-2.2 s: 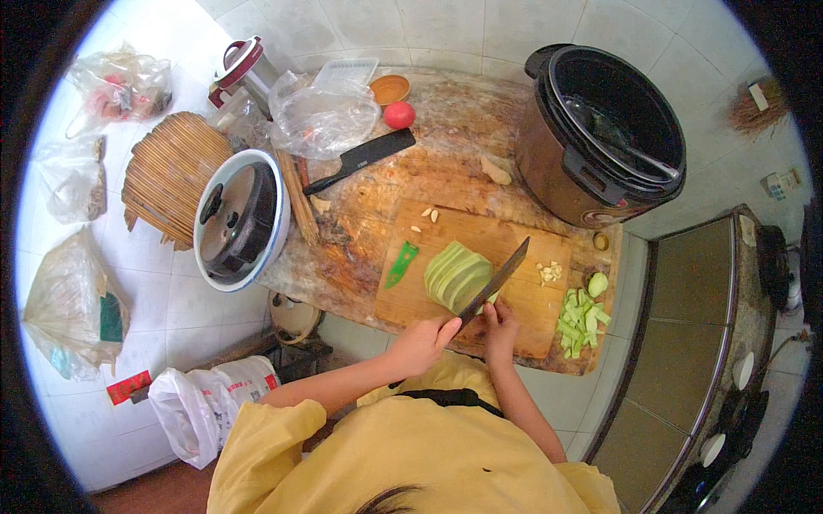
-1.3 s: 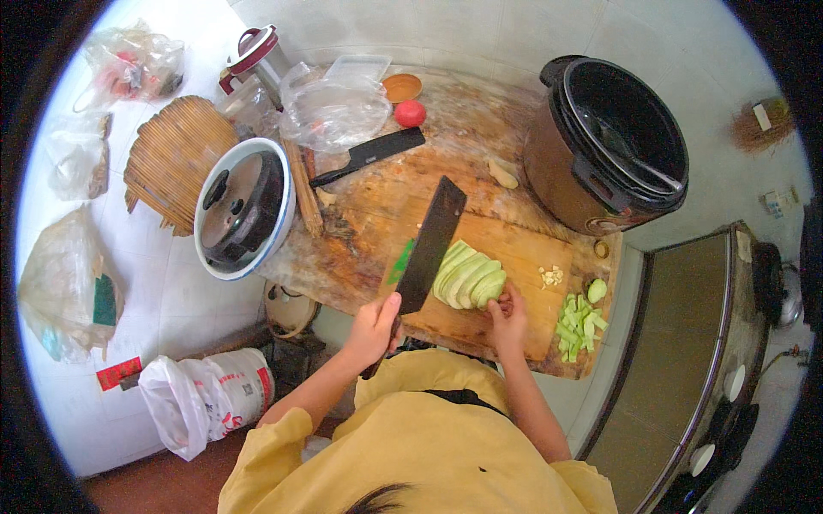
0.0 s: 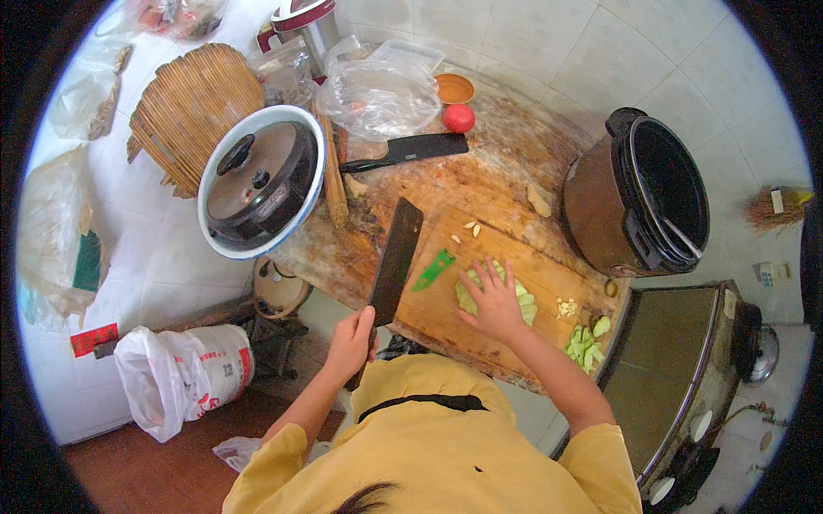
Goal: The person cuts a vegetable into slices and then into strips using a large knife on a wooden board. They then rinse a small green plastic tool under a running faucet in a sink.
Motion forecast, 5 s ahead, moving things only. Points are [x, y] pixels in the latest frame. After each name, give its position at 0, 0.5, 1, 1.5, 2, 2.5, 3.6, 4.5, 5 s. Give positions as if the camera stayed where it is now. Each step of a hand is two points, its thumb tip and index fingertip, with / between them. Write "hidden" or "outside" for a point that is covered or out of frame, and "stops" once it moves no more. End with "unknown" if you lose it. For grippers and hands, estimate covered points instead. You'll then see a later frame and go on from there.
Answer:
large dark cleaver: [393, 270] [413, 263] [429, 266] [489, 285] [491, 281] [493, 276] [499, 276] [493, 280] [502, 291]
left hand: [370, 307]/[378, 326] [384, 303]/[391, 323] [400, 309]/[404, 324] [454, 317]/[440, 314] [461, 310]/[433, 319] [459, 307]/[440, 306] [462, 306]/[445, 307] [459, 313]/[435, 319] [464, 324]/[436, 331]
right hand: [463, 311]/[465, 274] [460, 305]/[465, 271] [468, 304]/[474, 274] [487, 316]/[485, 294] [483, 316]/[480, 297] [483, 318]/[480, 298] [480, 316]/[485, 299] [478, 316]/[488, 299] [480, 314]/[492, 296]

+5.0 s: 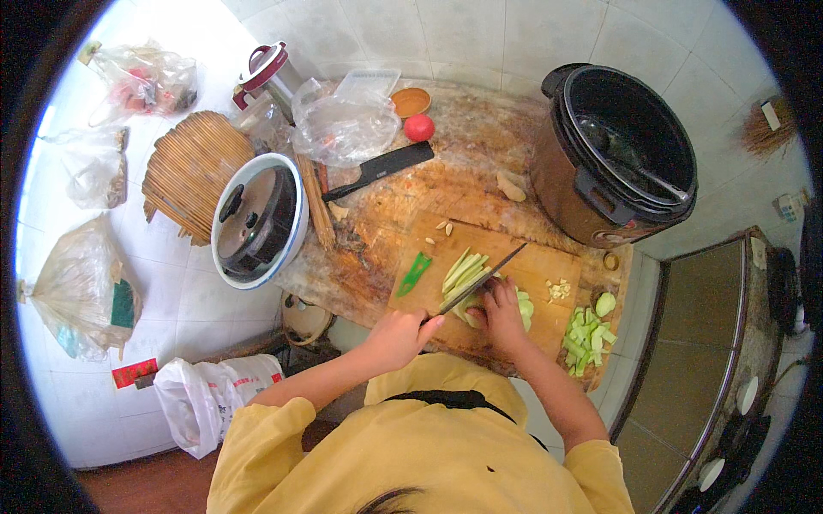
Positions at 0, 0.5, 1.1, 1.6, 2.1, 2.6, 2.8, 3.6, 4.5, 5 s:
large dark cleaver: [477, 284] [476, 278] [482, 280] [476, 283] [481, 277] [484, 285] [487, 283] [494, 289] stops
left hand: [440, 320]/[419, 331] [442, 316]/[420, 330] [443, 320]/[428, 326] [440, 322]/[418, 335] [450, 310]/[432, 319] [448, 322]/[423, 334] [451, 319]/[425, 333] [454, 329]/[435, 335] [460, 324]/[440, 326] [454, 333]/[435, 337]

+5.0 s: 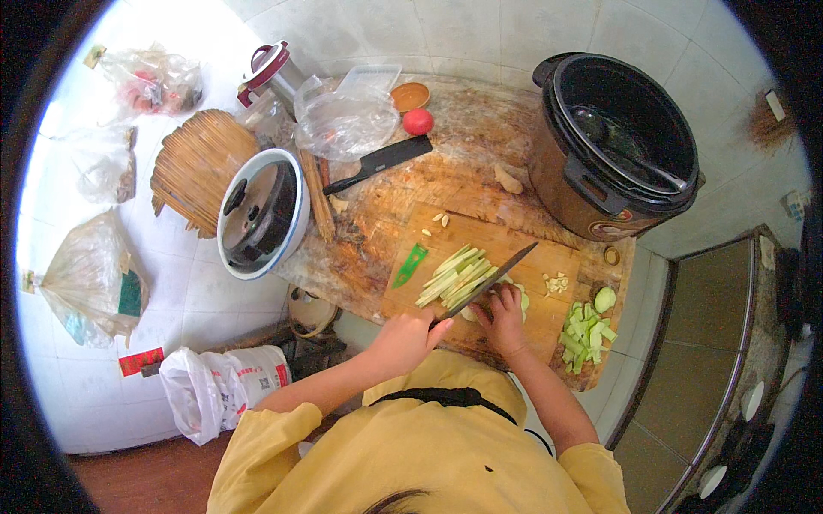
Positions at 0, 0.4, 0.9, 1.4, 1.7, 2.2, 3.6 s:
left hand: [446, 324]/[428, 328] [448, 328]/[423, 336] [455, 314]/[437, 319] [447, 327]/[429, 332] [443, 335]/[418, 343] [457, 319]/[436, 324] [462, 312]/[443, 318]

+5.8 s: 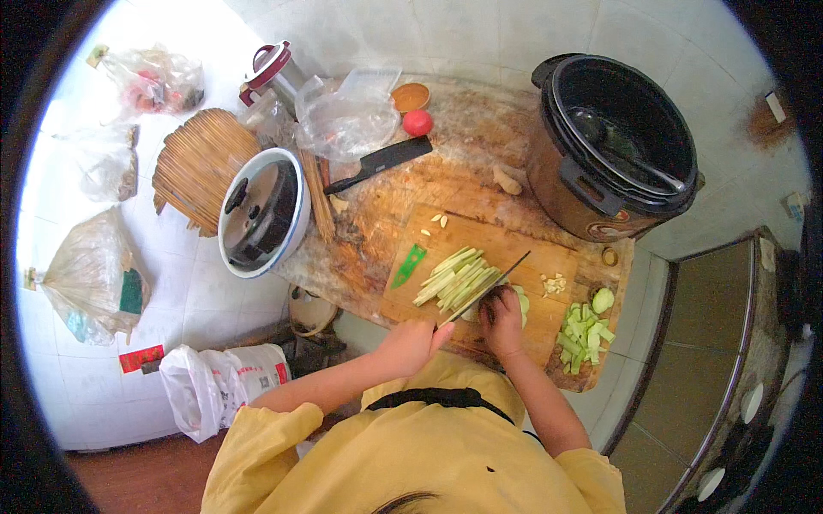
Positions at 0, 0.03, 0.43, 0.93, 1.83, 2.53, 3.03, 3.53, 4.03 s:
large dark cleaver: [484, 290] [483, 290] [494, 282] [490, 292] [498, 281] [494, 285] [489, 260] [455, 255] [409, 246]
sliced pale green vegetable: [468, 284] [468, 284] [468, 285] [467, 286] [466, 283] [465, 284] [468, 288] [472, 290] [450, 283]
left hand: [451, 329]/[427, 340] [452, 327]/[429, 338] [460, 318]/[445, 324] [454, 329]/[436, 332] [463, 318]/[444, 325] [462, 324]/[445, 333] [451, 297]/[444, 315] [417, 298]/[409, 298] [382, 294]/[380, 305]
right hand: [487, 307]/[489, 299] [487, 307]/[489, 299] [485, 311]/[490, 300] [487, 323]/[492, 312] [490, 323]/[492, 312] [485, 323]/[493, 311] [494, 322]/[495, 308] [470, 331]/[452, 317] [474, 311]/[466, 302]

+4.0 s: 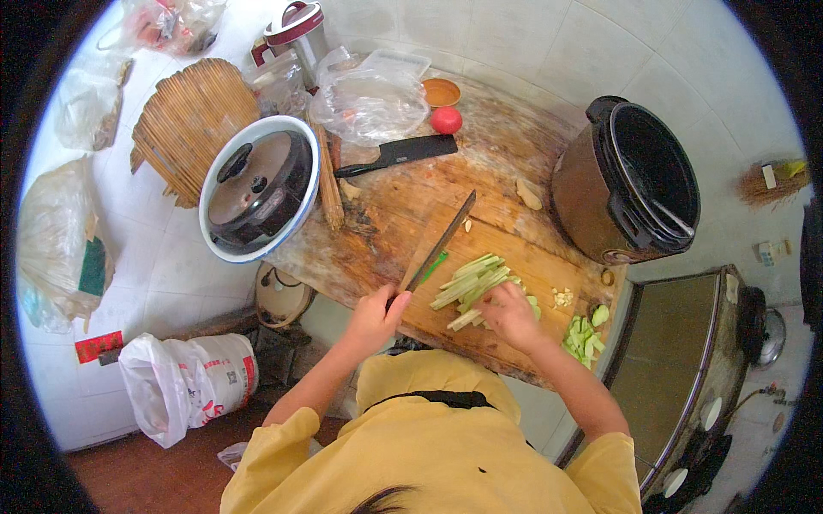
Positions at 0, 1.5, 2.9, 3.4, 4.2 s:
large dark cleaver: [437, 247] [470, 319] [428, 298] [515, 303] [498, 313]
sliced pale green vegetable: [481, 289] [479, 282] [479, 282] [499, 298] [502, 302]
left hand: [406, 295]/[397, 305] [437, 351]/[412, 331] [387, 344]/[375, 336] [480, 348]/[464, 347] [467, 362]/[450, 360]
right hand: [487, 317]/[479, 307] [492, 265]/[497, 239] [501, 230]/[501, 219] [511, 343]/[507, 326] [511, 333]/[506, 313]

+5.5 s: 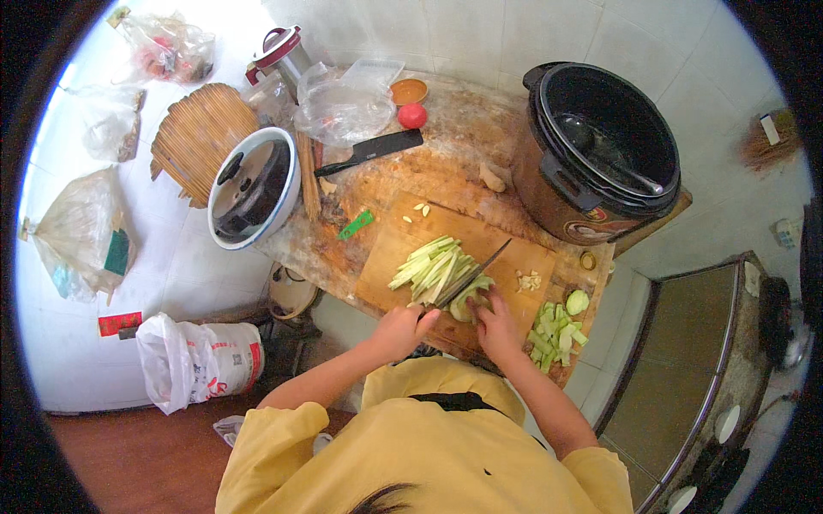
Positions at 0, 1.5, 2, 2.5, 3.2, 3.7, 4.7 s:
large dark cleaver: [468, 276] [480, 282] [478, 279] [475, 281] [470, 285] [488, 271] [471, 288]
left hand: [435, 313]/[417, 323] [441, 317]/[416, 328] [443, 315]/[415, 331] [442, 313]/[425, 319] [434, 319]/[410, 337] [455, 309]/[441, 318] [439, 318]/[425, 336]

